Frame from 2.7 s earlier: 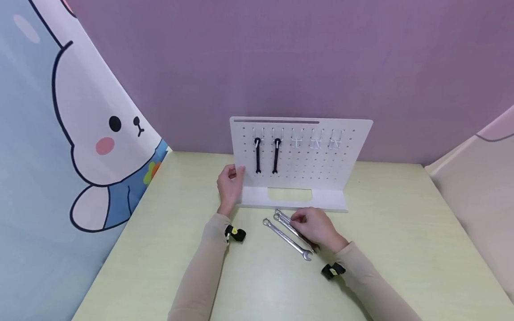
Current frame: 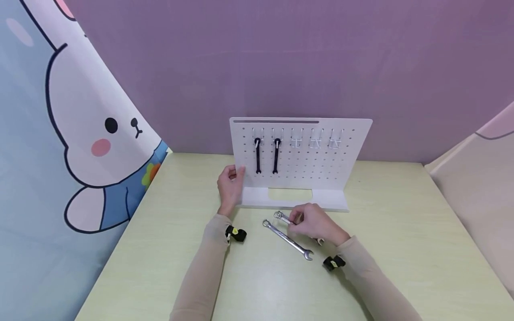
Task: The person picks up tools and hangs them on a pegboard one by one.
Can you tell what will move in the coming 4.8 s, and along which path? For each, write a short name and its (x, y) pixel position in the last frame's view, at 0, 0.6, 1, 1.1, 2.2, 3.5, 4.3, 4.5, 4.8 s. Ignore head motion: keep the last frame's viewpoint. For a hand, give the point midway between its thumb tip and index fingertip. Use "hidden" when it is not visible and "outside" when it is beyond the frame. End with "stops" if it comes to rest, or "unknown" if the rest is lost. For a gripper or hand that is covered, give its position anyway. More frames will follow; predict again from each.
medium silver combination wrench: (299, 228) (298, 219) (298, 216) (298, 215) (294, 209) (293, 186) (292, 175) stops
right hand: (288, 229) (289, 217) (291, 212) (291, 211) (291, 201) (291, 175) (290, 162) (290, 159) (291, 156)

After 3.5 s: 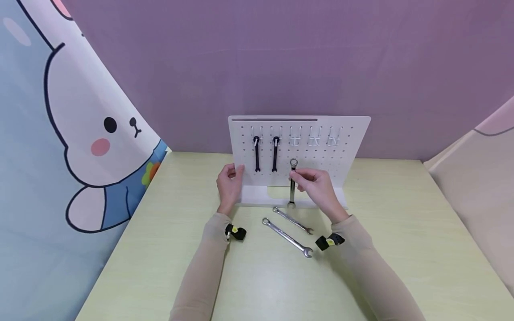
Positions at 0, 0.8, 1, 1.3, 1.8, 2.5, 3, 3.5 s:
medium silver combination wrench: (292, 185) (291, 173) (292, 171) (293, 170) (293, 168) (292, 166) (293, 162) (294, 160)
right hand: (290, 174) (289, 160) (289, 157) (290, 155) (290, 153) (290, 151) (290, 151) (291, 156)

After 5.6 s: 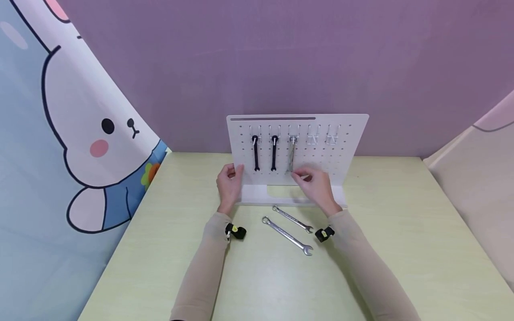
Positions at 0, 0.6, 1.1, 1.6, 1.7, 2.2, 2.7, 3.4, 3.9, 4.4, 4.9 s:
small silver combination wrench: (292, 218) (292, 218) (292, 218) (291, 221) (291, 220) (292, 222) (294, 219) (293, 211) (293, 203) (297, 196) (298, 192)
right hand: (291, 175) (290, 193) (284, 210) (284, 221) (284, 221) (285, 223) (287, 218) (286, 210) (289, 200) (293, 190) (296, 185)

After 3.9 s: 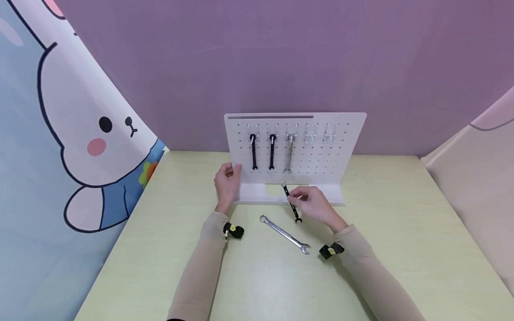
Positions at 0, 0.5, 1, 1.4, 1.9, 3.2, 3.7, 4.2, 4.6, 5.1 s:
small silver combination wrench: (291, 202) (294, 194) (296, 191) (297, 187) (300, 182) (311, 170) (312, 166) (311, 164) stops
right hand: (287, 199) (291, 189) (294, 184) (295, 179) (299, 174) (309, 161) (311, 156) (310, 154) (309, 152) (309, 150)

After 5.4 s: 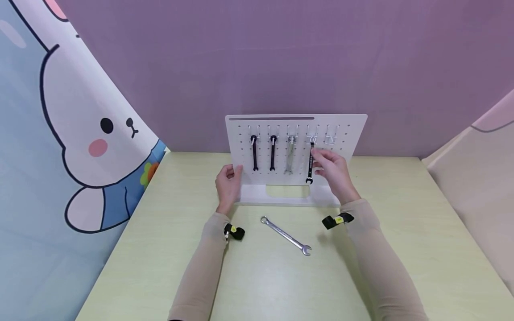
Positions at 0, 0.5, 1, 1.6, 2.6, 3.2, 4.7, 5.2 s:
right hand: (310, 151) (310, 151) (309, 151) (310, 151) (310, 151) (303, 166) (287, 211) (278, 226)

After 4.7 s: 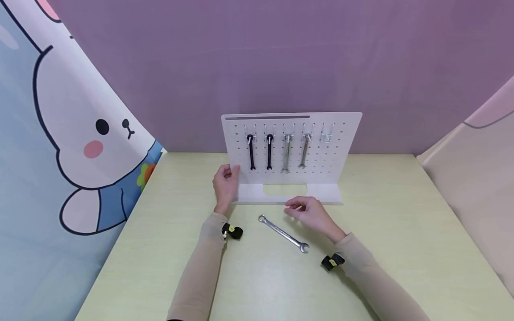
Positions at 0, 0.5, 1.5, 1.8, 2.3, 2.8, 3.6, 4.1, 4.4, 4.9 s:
large silver combination wrench: (283, 233) (283, 233) (283, 234) (284, 235) (286, 233) (284, 222) (283, 215) (283, 211) (285, 207) (289, 199)
right hand: (284, 210) (276, 225) (277, 237) (278, 238) (277, 233) (277, 221) (279, 213) (279, 208) (281, 203) (287, 194)

